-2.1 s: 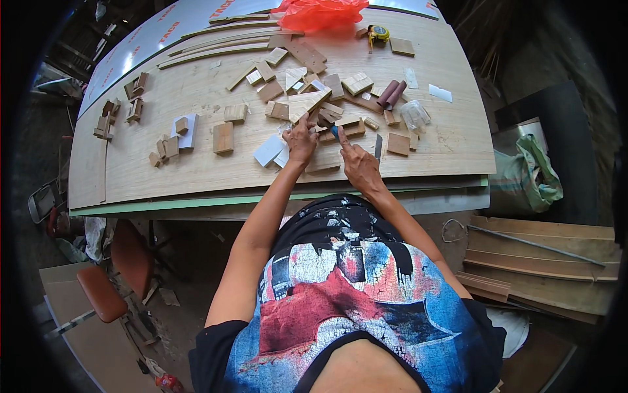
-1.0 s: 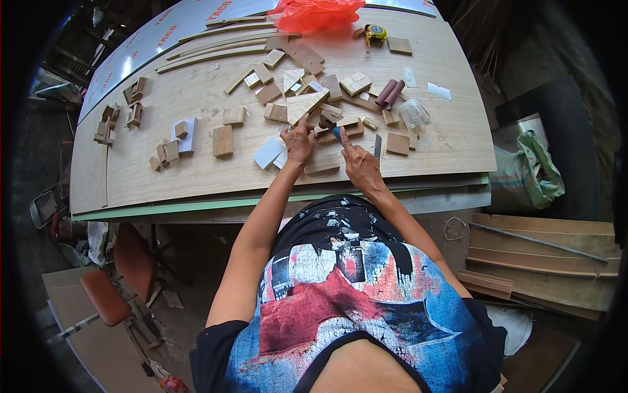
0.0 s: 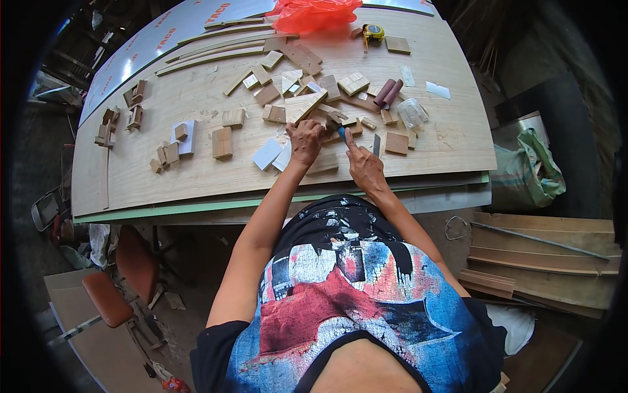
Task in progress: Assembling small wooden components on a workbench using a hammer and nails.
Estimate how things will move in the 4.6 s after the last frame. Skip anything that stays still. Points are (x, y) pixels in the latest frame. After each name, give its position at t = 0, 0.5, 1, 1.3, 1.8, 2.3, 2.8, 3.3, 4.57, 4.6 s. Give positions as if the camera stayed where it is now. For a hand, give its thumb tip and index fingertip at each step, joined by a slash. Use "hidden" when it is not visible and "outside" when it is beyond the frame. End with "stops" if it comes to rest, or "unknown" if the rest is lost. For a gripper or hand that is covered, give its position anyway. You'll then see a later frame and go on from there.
claw hammer with blue handle: (344, 134) (351, 134) (348, 135) (352, 133) (354, 132) (361, 129) (379, 103) (387, 91) (368, 104) (368, 104)
right hand: (350, 154)/(348, 130) (354, 154)/(353, 130) (353, 154)/(351, 130) (356, 152)/(356, 128) (358, 152)/(360, 128) (363, 147)/(366, 124) (377, 110)/(385, 98) (385, 97)/(389, 86) (347, 128)/(343, 120) (347, 128)/(343, 120)

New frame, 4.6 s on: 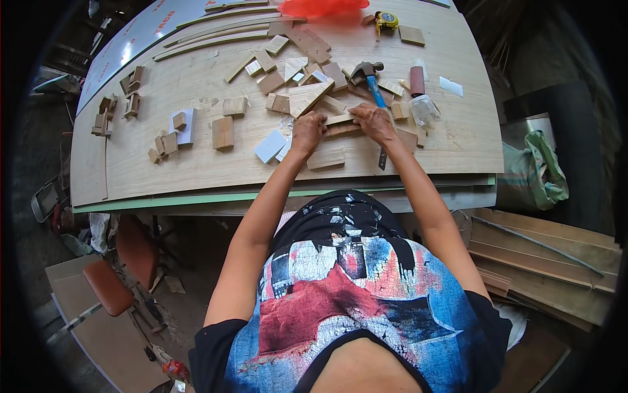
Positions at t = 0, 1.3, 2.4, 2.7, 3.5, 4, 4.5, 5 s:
left hand: (323, 126)/(324, 118) (329, 138)/(336, 118) (320, 131)/(323, 113) (310, 132)/(315, 119) (318, 137)/(320, 127) (334, 136)/(337, 117) stops
right hand: (355, 120)/(350, 111) (360, 139)/(354, 114) (357, 137)/(357, 113) (357, 138)/(358, 116) (354, 141)/(358, 118) (347, 143)/(352, 117) stops

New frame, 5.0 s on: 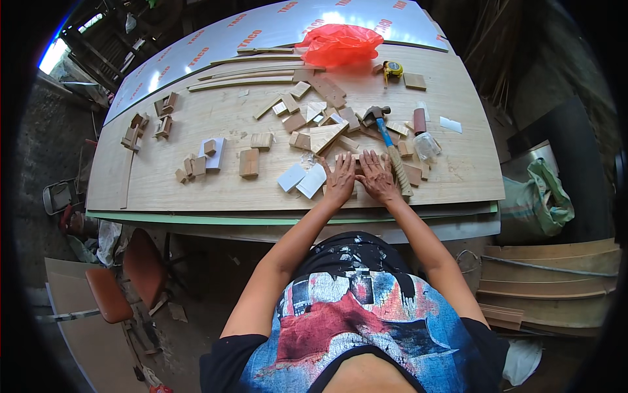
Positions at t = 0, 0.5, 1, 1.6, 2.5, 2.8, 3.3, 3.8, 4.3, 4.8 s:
triangular wooden roof piece with chimney: (326, 136) (326, 136) (326, 136) (330, 138) (357, 151) (357, 152) (356, 148) (356, 147) (355, 152) (355, 154)
left hand: (351, 173)/(351, 156) (341, 175)/(346, 157) (317, 156)/(315, 148) (322, 153)/(322, 149) (337, 159)/(341, 148) (336, 160)/(341, 147) (337, 154)/(335, 148) (338, 158)/(337, 151) (335, 162)/(337, 151) (335, 164)/(337, 153)
right hand: (355, 178)/(362, 155) (350, 174)/(357, 155) (346, 144)/(351, 135) (349, 124)/(353, 119) (386, 158)/(387, 148) (386, 160)/(386, 149) (386, 158)/(386, 153) (384, 155)/(387, 150) (384, 160)/(385, 153) (383, 160)/(385, 153)

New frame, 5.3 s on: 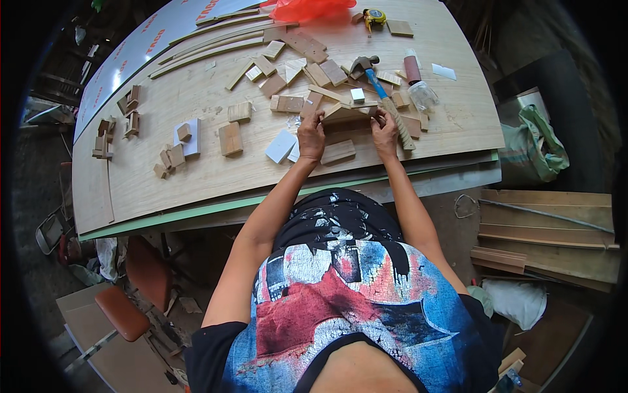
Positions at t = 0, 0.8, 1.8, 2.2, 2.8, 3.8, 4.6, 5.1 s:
right hand: (373, 119)/(375, 109) (374, 119)/(375, 110) (374, 88)/(377, 87) (360, 88)/(363, 93) (364, 108)/(364, 94) (362, 111)/(365, 93) (363, 109)/(360, 93) (371, 108)/(377, 81)

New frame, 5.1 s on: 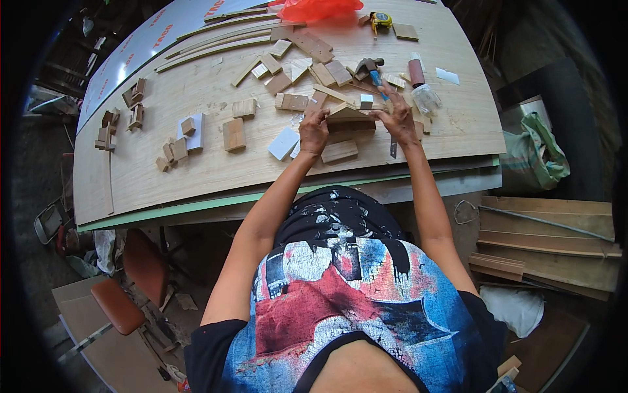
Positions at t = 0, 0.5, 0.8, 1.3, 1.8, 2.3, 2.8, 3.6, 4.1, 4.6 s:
right hand: (375, 109)/(382, 83) (380, 120)/(383, 110) stops

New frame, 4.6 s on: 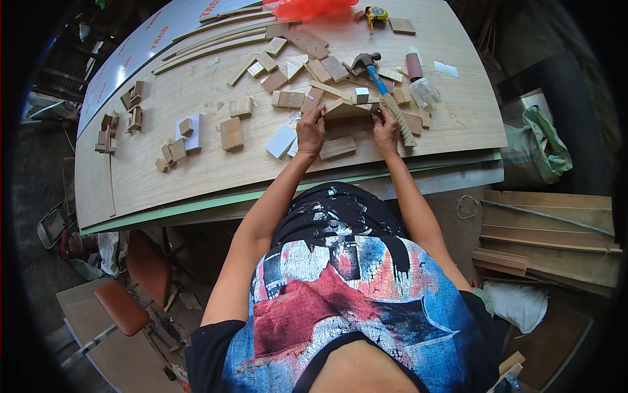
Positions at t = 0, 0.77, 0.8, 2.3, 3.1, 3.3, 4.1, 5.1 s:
triangular wooden roof piece with chimney: (345, 108) (344, 109) (344, 109) (341, 106) (299, 101) (300, 103) (298, 104) (292, 108)
left hand: (321, 118)/(323, 104) (314, 116)/(315, 103) (312, 115)/(314, 103) (320, 115)/(320, 95) (286, 118)/(280, 104) (287, 121)/(284, 110) (284, 113)/(279, 102) (398, 111)/(394, 99)
right hand: (376, 116)/(378, 104) (377, 117)/(379, 103) (378, 117)/(379, 103) (374, 108)/(377, 94) (331, 94)/(333, 80) (331, 97)/(333, 84) (336, 101)/(342, 89) (425, 120)/(426, 118)

